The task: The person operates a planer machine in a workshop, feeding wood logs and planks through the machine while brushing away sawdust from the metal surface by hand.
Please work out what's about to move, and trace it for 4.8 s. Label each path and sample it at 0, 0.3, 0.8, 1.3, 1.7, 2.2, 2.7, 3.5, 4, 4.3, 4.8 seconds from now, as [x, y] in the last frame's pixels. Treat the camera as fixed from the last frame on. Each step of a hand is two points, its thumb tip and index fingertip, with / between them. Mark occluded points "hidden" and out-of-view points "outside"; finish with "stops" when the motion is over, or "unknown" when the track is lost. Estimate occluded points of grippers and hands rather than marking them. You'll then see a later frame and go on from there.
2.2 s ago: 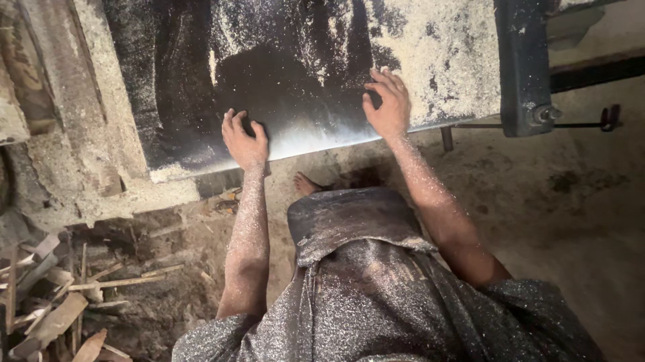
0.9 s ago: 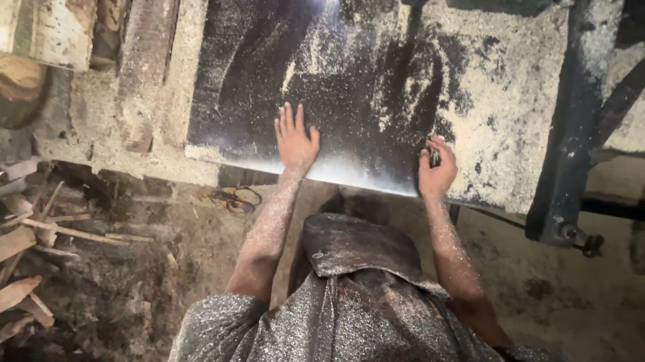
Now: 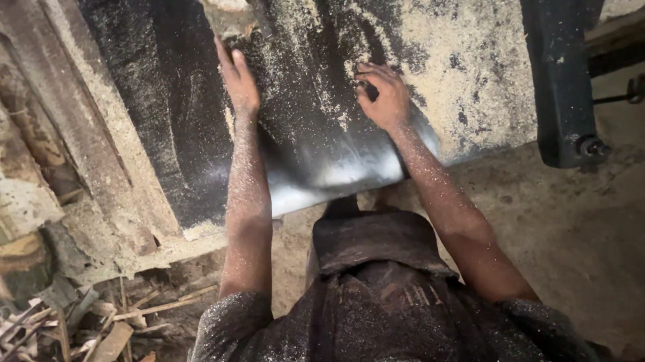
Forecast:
partly sawn wooden log: [230, 14] [230, 14] [230, 14] [256, 61] [259, 71] [263, 82] [261, 90] [268, 104] [274, 120] [277, 129] [269, 152]
left hand: [235, 53]/[214, 37] [273, 80]/[254, 60] [227, 67]/[227, 51] [227, 32]/[223, 33] [241, 64]/[227, 60] [242, 80]/[236, 72] [241, 95]/[231, 88] [245, 118]/[238, 110] [251, 134]/[240, 127] [253, 150]/[246, 141] [250, 190]/[255, 186]
right hand: [361, 87]/[360, 78] [370, 88]/[367, 80] [374, 68]/[379, 55] [277, 32]/[276, 22] [278, 58]/[292, 46] [286, 76]/[295, 66] [285, 90]/[290, 82] [288, 109]/[298, 99] [292, 127]/[303, 123] [295, 140]/[296, 138] [293, 166]/[304, 152]

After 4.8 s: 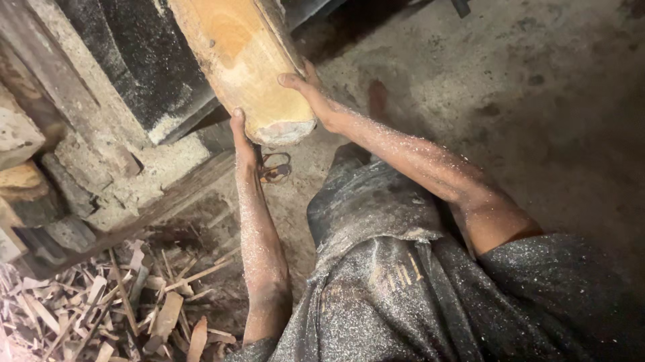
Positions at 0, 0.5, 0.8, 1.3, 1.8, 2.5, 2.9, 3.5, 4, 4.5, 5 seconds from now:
partly sawn wooden log: [245, 68] [248, 92] [250, 107] [271, 161] [324, 3] outside stops
left hand: [238, 114]/[246, 105] [242, 135]/[252, 128] [246, 145]/[252, 128] [263, 215]/[270, 191] [349, 125]/[317, 96] outside outside outside outside outside outside
right hand: [282, 80]/[296, 57] [287, 102]/[301, 84] [293, 115]/[306, 98] [317, 201]/[328, 164] [405, 90]/[395, 73] outside outside [422, 97]/[417, 108] [470, 118]/[455, 123] outside outside

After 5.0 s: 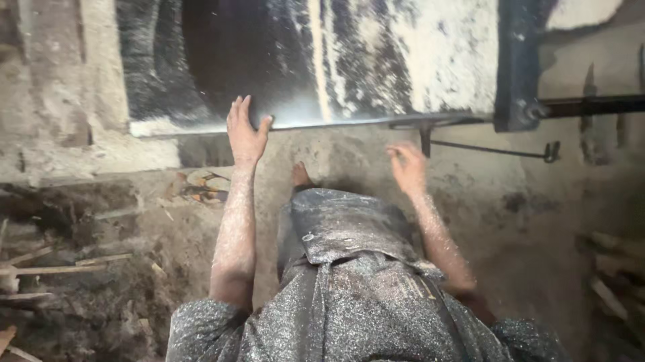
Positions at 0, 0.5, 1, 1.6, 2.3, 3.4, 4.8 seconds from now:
left hand: [272, 119]/[250, 98] [351, 93]/[336, 66] [269, 94]/[257, 77] [246, 2]/outside outside outside outside/[229, 4]
right hand: [391, 153]/[390, 147] [381, 112]/[390, 93] [360, 98]/[363, 87] [334, 47]/[334, 34] [337, 43]/[337, 34] outside [269, 3]/outside

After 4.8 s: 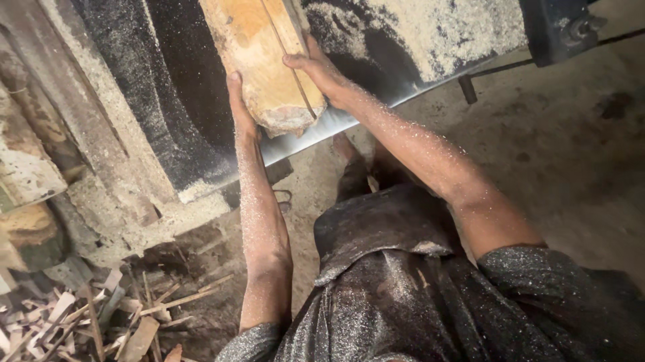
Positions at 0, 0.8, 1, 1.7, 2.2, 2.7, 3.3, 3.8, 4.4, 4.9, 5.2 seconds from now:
partly sawn wooden log: [264, 62] [259, 69] [266, 59] [271, 142] [286, 157] [307, 166] [331, 165] [300, 124] hidden hidden hidden
plank with tapered end: hidden hidden hidden hidden hidden hidden [432, 97] [398, 85] [376, 96] [350, 78] [300, 46]
left hand: [232, 76]/[239, 63] [246, 108]/[243, 93] [272, 123]/[264, 115] [270, 170]/[266, 151] [288, 200]/[291, 185] [305, 219]/[308, 204] [348, 244]/[328, 215] [321, 196]/[296, 179] [234, 53]/[227, 52] [329, 69]/[320, 61] [327, 76]/[309, 66]
right hand: [285, 61]/[298, 31] [297, 84]/[308, 55] [314, 85]/[304, 88] [294, 125]/[302, 109] [310, 151]/[317, 131] [331, 172]/[342, 152] [461, 126]/[445, 135] [486, 155]/[467, 160] [473, 174]/[489, 175] [471, 132]/[481, 128] [459, 100]/[461, 107]

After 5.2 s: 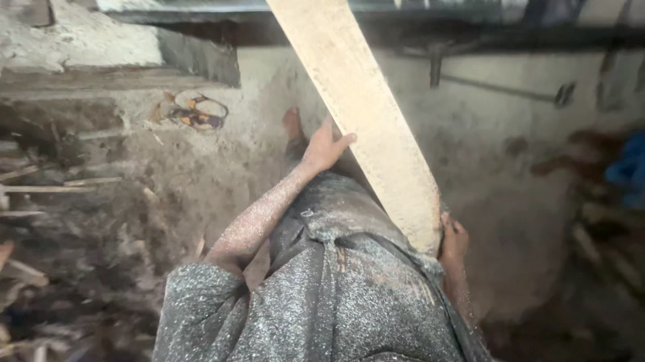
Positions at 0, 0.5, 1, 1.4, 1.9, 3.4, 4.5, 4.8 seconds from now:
plank with tapered end: [363, 116] outside outside stops
left hand: [350, 136]/[334, 113] outside outside [357, 41]/[360, 18] outside outside outside outside
right hand: [444, 214]/[440, 218] [315, 75]/[320, 66] [380, 92]/[379, 86] [403, 56]/[404, 49] [427, 29]/[430, 24] outside outside outside

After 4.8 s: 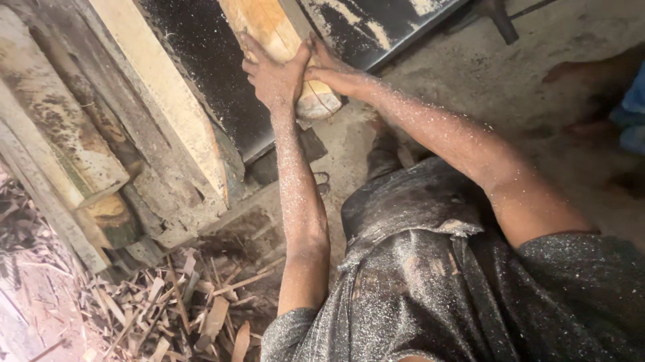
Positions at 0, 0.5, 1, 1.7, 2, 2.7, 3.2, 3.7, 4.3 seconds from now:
partly sawn wooden log: [277, 48] [281, 90] [292, 120] [299, 161] [315, 126] outside hidden hidden hidden
long square-ended plank: hidden hidden hidden hidden [409, 68] outside outside outside outside
left hand: [308, 47]/[240, 34] [312, 94]/[246, 82] [285, 145]/[292, 131] [308, 212]/[307, 185] [352, 186]/[324, 158] outside outside outside outside
right hand: [301, 76]/[314, 34] [309, 120]/[326, 85] [317, 138]/[324, 105] [345, 206]/[345, 158] [454, 162]/[466, 129] [521, 95]/[512, 87] [494, 95]/[476, 86] outside/[498, 13] outside

